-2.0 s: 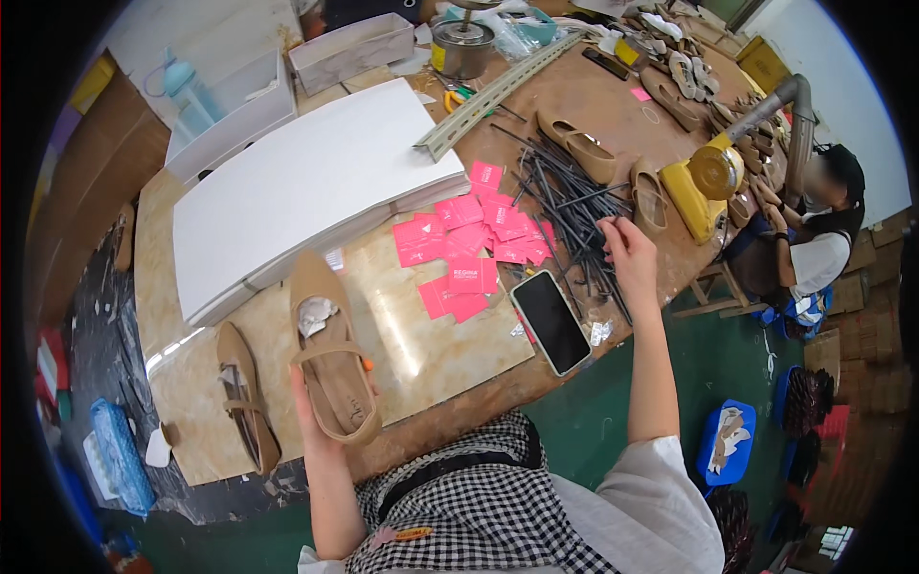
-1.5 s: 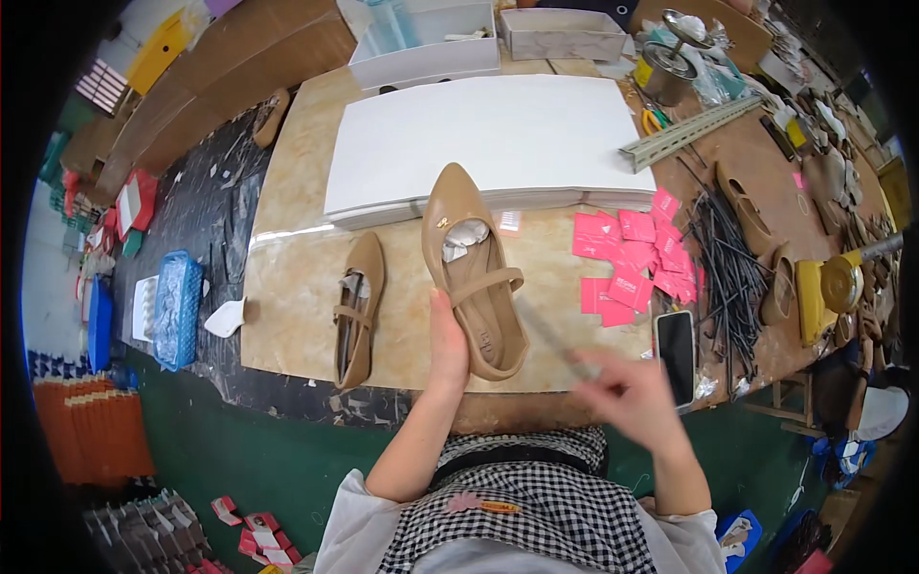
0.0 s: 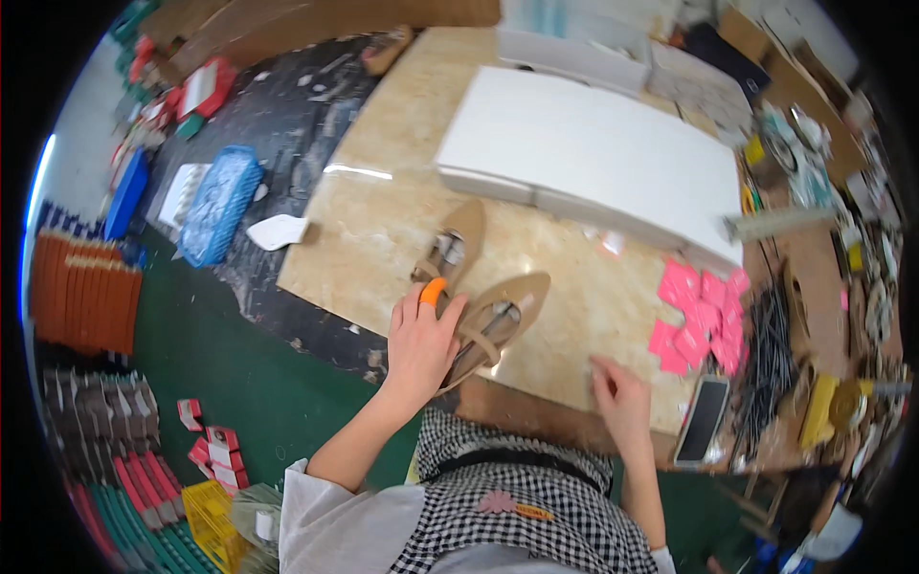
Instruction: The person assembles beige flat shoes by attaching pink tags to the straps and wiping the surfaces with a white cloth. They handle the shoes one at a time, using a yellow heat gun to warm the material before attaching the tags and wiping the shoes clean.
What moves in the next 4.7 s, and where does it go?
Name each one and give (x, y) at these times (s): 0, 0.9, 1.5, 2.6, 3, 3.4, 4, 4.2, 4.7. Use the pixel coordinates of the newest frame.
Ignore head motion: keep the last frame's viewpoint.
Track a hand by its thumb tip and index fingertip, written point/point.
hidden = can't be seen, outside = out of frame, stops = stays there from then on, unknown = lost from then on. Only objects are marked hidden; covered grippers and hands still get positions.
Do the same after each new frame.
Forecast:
beige flat shoe: (495, 324) (345, 173) (335, 274) hidden hidden hidden hidden hidden hidden
beige flat shoe: (449, 254) (349, 193) (349, 193) hidden hidden hidden hidden hidden hidden
beige flat shoe: (797, 309) (797, 309) (797, 309) (797, 309) (797, 309) (797, 309) (757, 304) (537, 333) (554, 311)
beige flat shoe: (802, 387) (802, 387) (802, 387) (802, 387) (802, 387) (820, 346) (791, 346) (598, 342) (602, 342)
black plastic shoe stick: (485, 327) (330, 170) (325, 271) hidden hidden hidden hidden hidden hidden
left hand: (457, 336)/(464, 293) (323, 159)/(333, 151) (310, 248)/(327, 244) (363, 298)/(390, 235) outside outside (592, 354)/(607, 316) (509, 347)/(503, 290) (521, 349)/(523, 313)
right hand: (598, 374)/(596, 360) (591, 377)/(583, 369) (599, 373)/(590, 369) (564, 369)/(566, 353) (763, 396)/(779, 387) (802, 356)/(808, 334) (709, 387)/(724, 392) (527, 425)/(548, 415) (681, 288)/(685, 283)

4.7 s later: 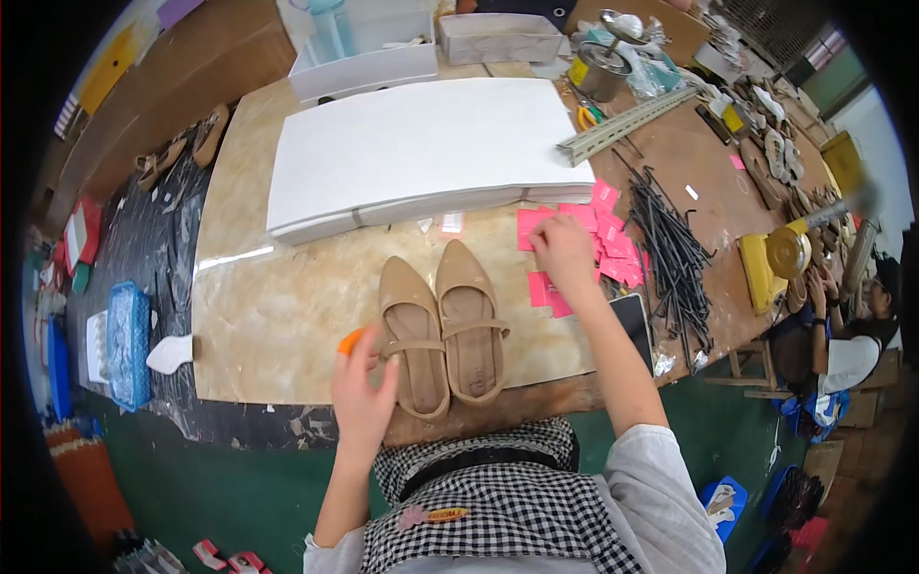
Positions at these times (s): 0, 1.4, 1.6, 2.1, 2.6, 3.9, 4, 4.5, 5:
pink tag: (534, 227) (505, 302) (504, 301) (503, 304) hidden (480, 357) stops
left hand: (399, 364)/(382, 332) (440, 353)/(436, 338) (438, 351)/(435, 336) (439, 351)/(434, 334) (439, 328)/(435, 330) (453, 338)/(454, 334) stops
right hand: (539, 231)/(542, 225) (464, 328)/(467, 327) (463, 331)/(463, 327) (460, 332)/(457, 326) (471, 326)/(471, 318) (470, 328)/(470, 326) stops

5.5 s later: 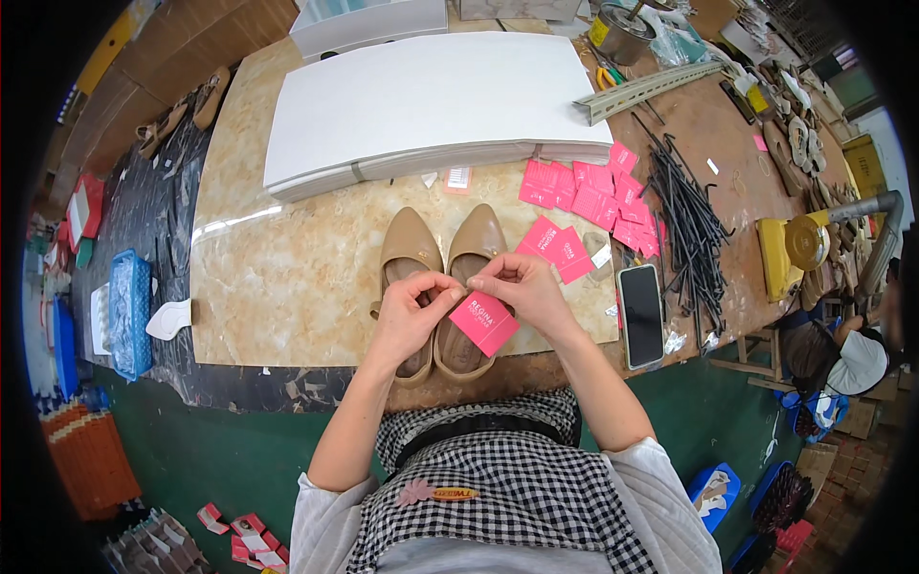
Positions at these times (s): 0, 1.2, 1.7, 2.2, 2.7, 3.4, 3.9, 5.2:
beige flat shoe: (409, 284) (392, 301) (388, 304) (391, 304) (393, 303) (396, 294) (389, 299) (404, 294)
pink tag: (484, 321) (506, 311) stops
pink tag: hidden (511, 155) (489, 252) (480, 250) (476, 253) (400, 336) (400, 327) (393, 321)
left hand: (455, 292)/(456, 291) (389, 308)/(380, 307) (387, 316)/(382, 307) (386, 315)/(381, 304) (385, 301)/(378, 303) (374, 289)/(376, 292) (349, 286)/(359, 298) (370, 293)/(371, 294)
right hand: (474, 282)/(475, 283) (511, 187)/(495, 171) (416, 283)/(415, 281) (418, 289)/(413, 288) (411, 281)/(407, 276) (392, 318)/(394, 294) (408, 310)/(409, 299) (387, 284)/(383, 283)

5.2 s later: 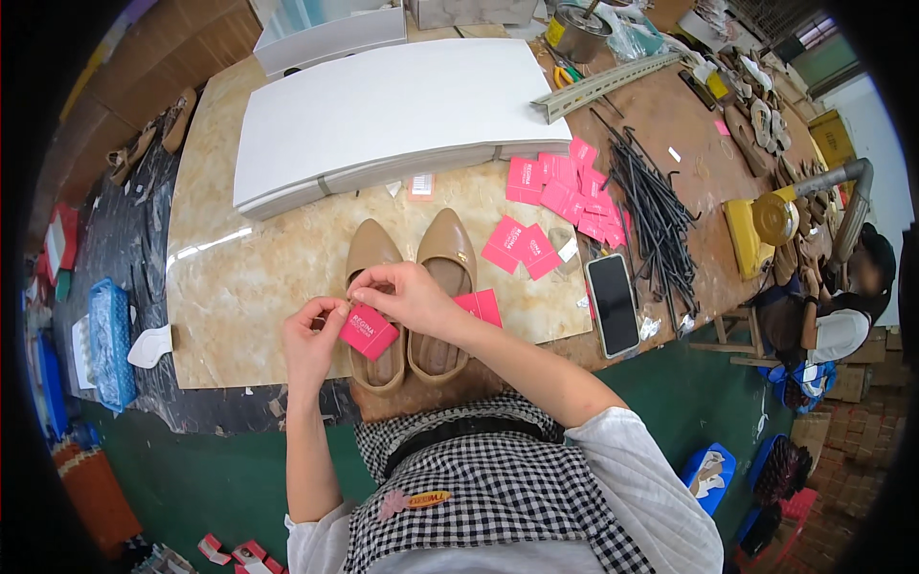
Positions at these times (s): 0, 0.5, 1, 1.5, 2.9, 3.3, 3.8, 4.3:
beige flat shoe: (442, 294) (442, 294) (442, 294) (442, 294) (442, 294) (442, 294) (442, 294) (457, 273)
white stuffing paper: hidden hidden hidden hidden (384, 107) (481, 270) (518, 246) (455, 260)
left hand: (343, 305)/(345, 305) (345, 299)/(351, 300) (347, 298)/(353, 299) (352, 297)/(356, 297) (388, 114)/(379, 85) (514, 298)/(514, 280) (477, 308)/(462, 268) (512, 356)/(491, 308)
right hand: (359, 294)/(356, 294) (362, 289)/(359, 289) (363, 289)/(359, 287) (361, 295)/(361, 285) (520, 362)/(508, 338) (550, 249)/(516, 232) (492, 279)/(492, 238) (466, 263)/(464, 230)

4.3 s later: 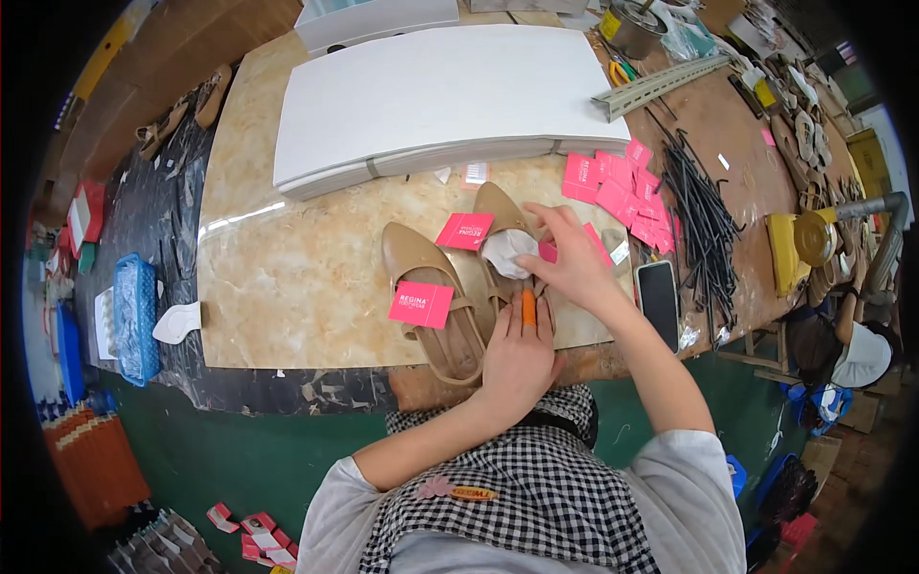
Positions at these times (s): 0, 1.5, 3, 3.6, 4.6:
beige flat shoe: (434, 304) (434, 304) (397, 273) (406, 253) (421, 287)
pink tag: (421, 304) (421, 304) (337, 281) (335, 258) (362, 271)
white stuffing paper: (510, 253) hidden (504, 235) stops
white stuffing paper: hidden (468, 283) (392, 233) (394, 215) (403, 236)
black plastic shoe stick: hidden hidden (726, 239) (650, 272) (431, 323)
left hand: (557, 356)/(542, 306) (437, 292)/(418, 245) (312, 297)/(399, 263) (351, 276)/(420, 256) (356, 305)/(399, 273)
right hand: (521, 257)/(521, 223) (469, 298)/(469, 236) (713, 245)/(712, 234) (650, 297)/(641, 278) (462, 316)/(460, 282)

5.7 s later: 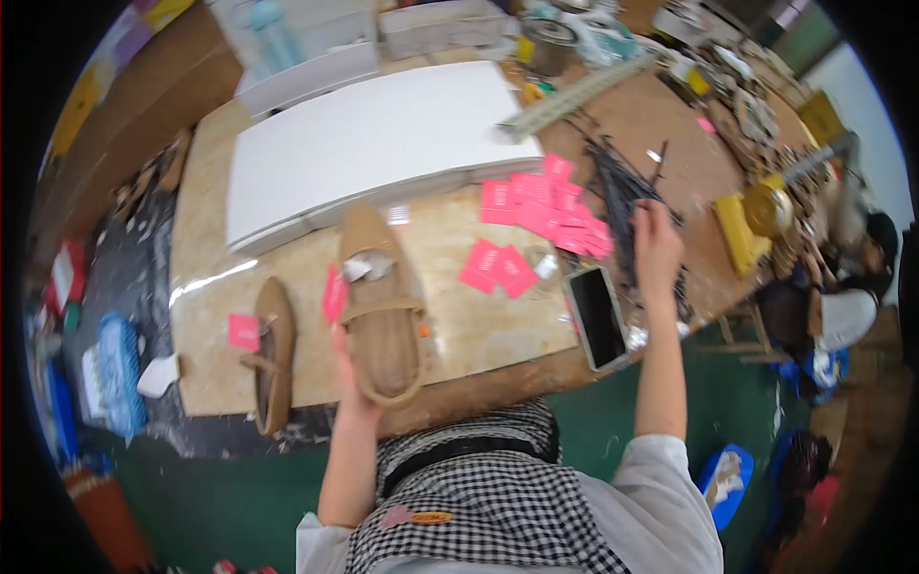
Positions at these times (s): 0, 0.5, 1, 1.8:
beige flat shoe: (273, 356) (273, 356) (273, 356) (259, 310)
beige flat shoe: (379, 304) (337, 295) (343, 314) (295, 350)
pink tag: (335, 293) (296, 303) (315, 323) (276, 338)
pink tag: (244, 333) (244, 333) (244, 333) (228, 324)
white stuffing paper: (369, 267) (320, 266) (328, 277) (298, 331)
black plastic shoe stick: (653, 184) (375, 308) (353, 290) (302, 356)
left hand: (326, 317)/(400, 302) (300, 338)/(341, 301) (332, 354)/(369, 305) (277, 365)/(262, 339)
right hand: (642, 212)/(644, 208) (415, 356)/(402, 336) (372, 316)/(369, 298) (462, 323)/(449, 315)

